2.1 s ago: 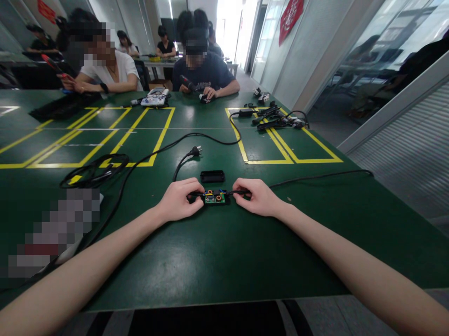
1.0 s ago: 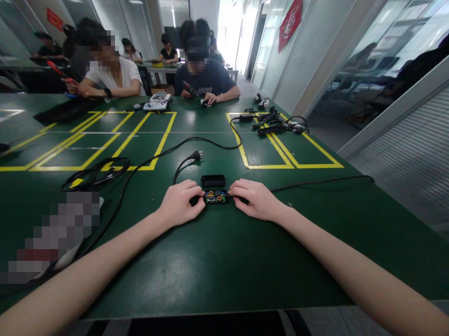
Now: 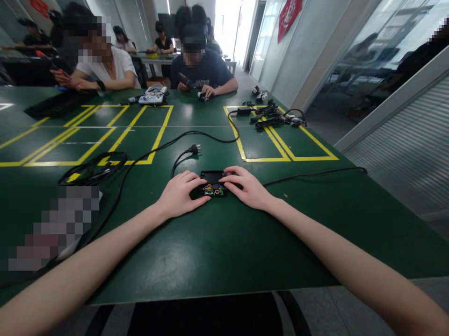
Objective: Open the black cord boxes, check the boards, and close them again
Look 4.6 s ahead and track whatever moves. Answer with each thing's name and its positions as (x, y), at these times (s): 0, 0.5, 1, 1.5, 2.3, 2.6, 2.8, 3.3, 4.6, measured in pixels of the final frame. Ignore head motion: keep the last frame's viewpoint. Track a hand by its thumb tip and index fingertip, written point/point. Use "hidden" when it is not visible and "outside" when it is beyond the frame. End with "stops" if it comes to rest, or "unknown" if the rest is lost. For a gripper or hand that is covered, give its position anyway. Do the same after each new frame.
black plastic box lid: (213, 176) (212, 173) (211, 179) (215, 177) (215, 178) (214, 180) (214, 180) (213, 179) (215, 189)
left hand: (209, 197)/(207, 184) (209, 197)/(208, 185) (210, 200)/(208, 175) (208, 199)/(208, 179) (207, 199)/(206, 181) (207, 199)/(207, 177) (207, 198)/(208, 176) (206, 199)/(209, 175) (209, 198)/(210, 187)
right hand: (225, 184)/(218, 184) (223, 181)/(220, 175) (219, 186)/(213, 186) (226, 181)/(220, 172) (225, 183)/(218, 170) (224, 182)/(217, 173) (224, 183)/(218, 173) (224, 181)/(218, 177) (222, 200)/(212, 187)

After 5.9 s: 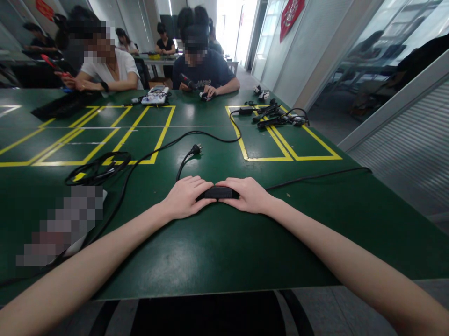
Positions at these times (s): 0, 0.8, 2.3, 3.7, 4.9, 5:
left hand: (216, 200)/(213, 189) (216, 200)/(218, 186) (215, 196)/(213, 187) (216, 199)/(215, 178) (216, 195)/(216, 185) (216, 195)/(216, 186)
right hand: (219, 201)/(214, 188) (216, 202)/(216, 188) (220, 191)/(215, 186) (219, 198)/(209, 179) (220, 200)/(215, 185) (221, 201)/(215, 187)

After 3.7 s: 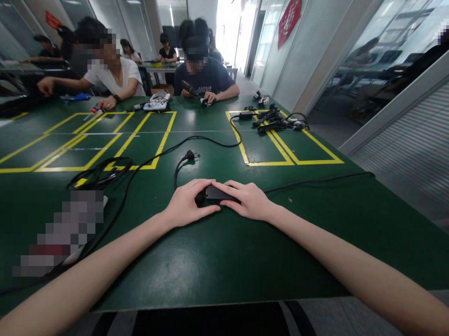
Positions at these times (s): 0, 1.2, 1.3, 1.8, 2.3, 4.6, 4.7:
black cord box with circuit board: (217, 195) (220, 197) (220, 198) (236, 177) hidden (317, 157) (317, 157)
black plastic box lid: (217, 191) (220, 193) (220, 194) (236, 174) hidden hidden hidden
left hand: (217, 204)/(216, 183) (217, 200)/(217, 191) (217, 201)/(217, 191) (212, 196)/(218, 174) (212, 199)/(218, 192) (212, 200)/(216, 196) (212, 200)/(216, 196)
right hand: (220, 203)/(210, 184) (221, 205)/(216, 190) (223, 207)/(216, 192) (242, 182)/(241, 174) unknown

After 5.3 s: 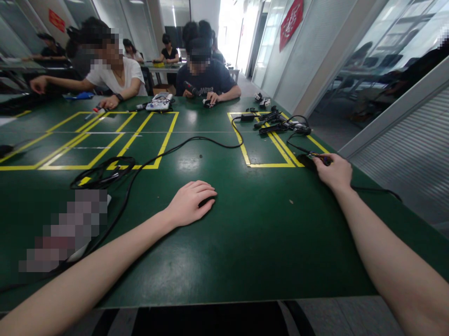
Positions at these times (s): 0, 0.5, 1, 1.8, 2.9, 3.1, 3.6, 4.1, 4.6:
black cord box with circuit board: (321, 161) (303, 161) (232, 189) (222, 199) (217, 198) (217, 196) (220, 194) (221, 206) (221, 200)
left hand: (214, 201)/(218, 197) (214, 200)/(217, 198) (216, 201)/(220, 188) (218, 209)/(220, 191) (207, 194)/(214, 193) (207, 193)/(213, 193) (208, 190)/(213, 190) (208, 203)/(209, 205) (209, 198)/(210, 200)
right hand: (314, 158)/(317, 156) (295, 163)/(299, 159) (232, 196)/(227, 187) (224, 206)/(217, 195) (223, 202)/(216, 192) (223, 201)/(217, 191) (234, 194)/(235, 194) (236, 204)/(238, 205) (235, 200)/(234, 200)

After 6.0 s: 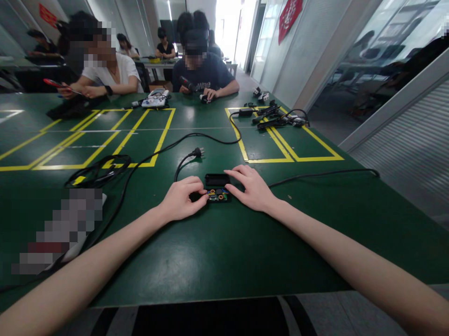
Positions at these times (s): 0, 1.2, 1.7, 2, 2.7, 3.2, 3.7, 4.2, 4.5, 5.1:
black plastic box lid: (217, 179) (216, 186) (217, 192) (217, 193) (217, 193) (217, 194) (219, 193) (219, 195) (220, 194) (220, 191)
left hand: (206, 195)/(203, 200) (206, 189)/(209, 184) (210, 204)/(211, 191) (209, 205)/(210, 193) (207, 205)/(212, 192) (208, 201)/(209, 195) (217, 203)/(212, 193) (217, 204)/(217, 192) (216, 203)/(219, 189) (215, 199)/(215, 186)
right hand: (226, 186)/(222, 178) (225, 188)/(221, 184) (226, 200)/(220, 191) (227, 203)/(220, 192) (225, 205)/(212, 191) (222, 203)/(214, 192) (219, 205)/(215, 191) (219, 207)/(216, 193) (220, 207)/(217, 191) (223, 199)/(217, 190)

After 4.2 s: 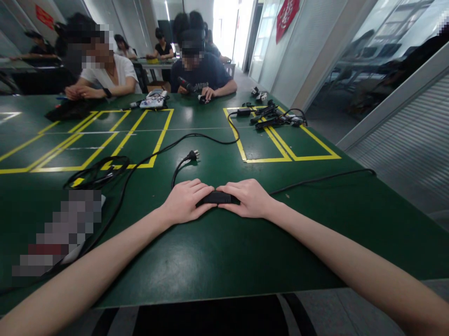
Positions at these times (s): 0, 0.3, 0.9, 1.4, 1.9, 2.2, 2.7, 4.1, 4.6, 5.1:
black cord box with circuit board: (217, 198) (219, 197) (218, 194) (212, 196) (214, 197) (217, 197) (218, 196) (324, 122) (304, 150) (310, 151)
black plastic box lid: (217, 195) (219, 194) (218, 192) (212, 193) (214, 193) (217, 194) (218, 193) (326, 119) (304, 147) (310, 148)
right hand: (218, 207)/(215, 193) (218, 207)/(215, 191) (222, 200)/(215, 190) (220, 198)/(214, 191) (221, 193)/(215, 192) (221, 188)/(218, 187) (223, 202)/(216, 190) (320, 124)/(333, 130) (298, 155)/(305, 152) (305, 155)/(309, 150)

